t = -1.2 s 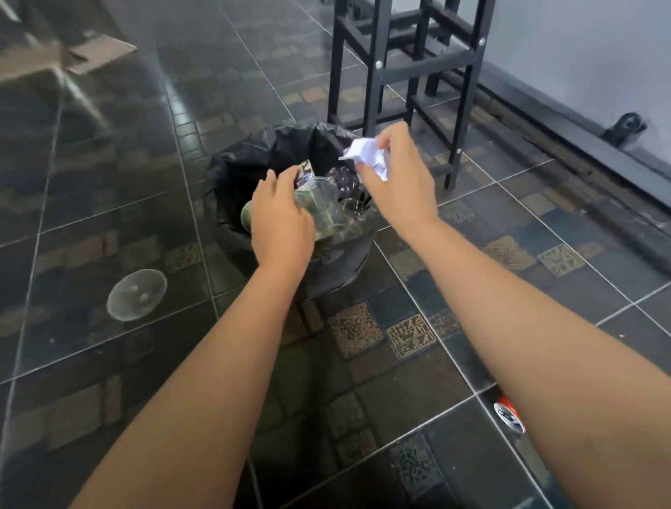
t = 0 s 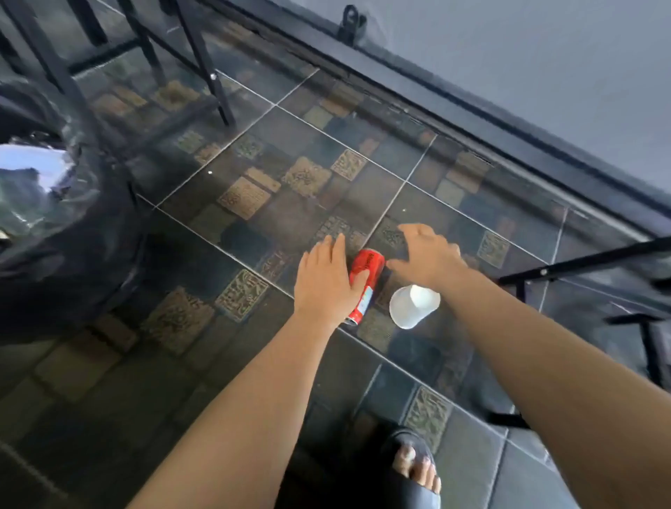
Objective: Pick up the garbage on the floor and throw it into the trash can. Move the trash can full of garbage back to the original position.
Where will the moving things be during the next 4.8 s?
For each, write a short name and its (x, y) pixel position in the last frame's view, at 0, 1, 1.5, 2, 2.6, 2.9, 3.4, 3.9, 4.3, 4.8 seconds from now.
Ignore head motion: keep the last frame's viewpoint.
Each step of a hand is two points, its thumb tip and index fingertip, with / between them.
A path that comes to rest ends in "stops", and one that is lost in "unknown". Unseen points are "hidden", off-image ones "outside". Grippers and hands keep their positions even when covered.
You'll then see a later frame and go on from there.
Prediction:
crumpled white paper: (37, 164) (37, 164) (37, 164) (37, 164) (37, 164) (37, 164) (46, 170) outside hidden hidden
red soda can: (364, 283) (209, 133) outside outside outside outside outside hidden hidden hidden
white paper cup: (414, 305) (267, 148) outside outside outside outside outside outside hidden hidden
trash can with black liner: (58, 210) (58, 210) (58, 210) (58, 210) (58, 210) (18, 219) (23, 215) outside hidden hidden
left hand: (364, 265)/(336, 229) (228, 176)/(178, 135) outside outside outside outside outside unknown
right hand: (385, 260)/(400, 226) (271, 162)/(280, 126) (12, 86)/(13, 16) outside (26, 134)/(34, 94) (37, 128)/(26, 94) (62, 137)/(54, 91) outside unknown

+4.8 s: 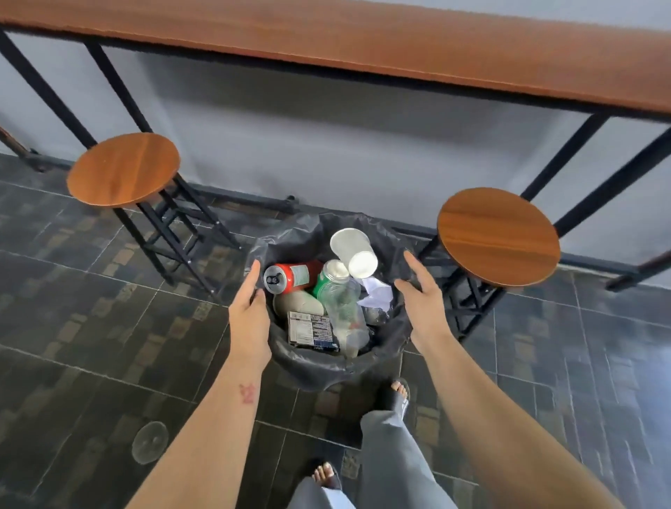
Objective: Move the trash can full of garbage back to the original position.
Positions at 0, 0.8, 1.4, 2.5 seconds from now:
crumpled white paper: (375, 294) outside outside (606, 261)
small black and white carton: (310, 330) (624, 378) outside (602, 273)
red soda can: (290, 277) (608, 317) outside (568, 254)
white paper cup: (354, 252) outside outside (596, 238)
trash can with black liner: (330, 299) (640, 355) outside (591, 258)
left hand: (262, 292)/(262, 264) (574, 315)/(580, 287) (663, 250)/(662, 231) (569, 263)/(562, 254)
right hand: (398, 281)/(403, 250) outside outside (626, 250)/(616, 241)

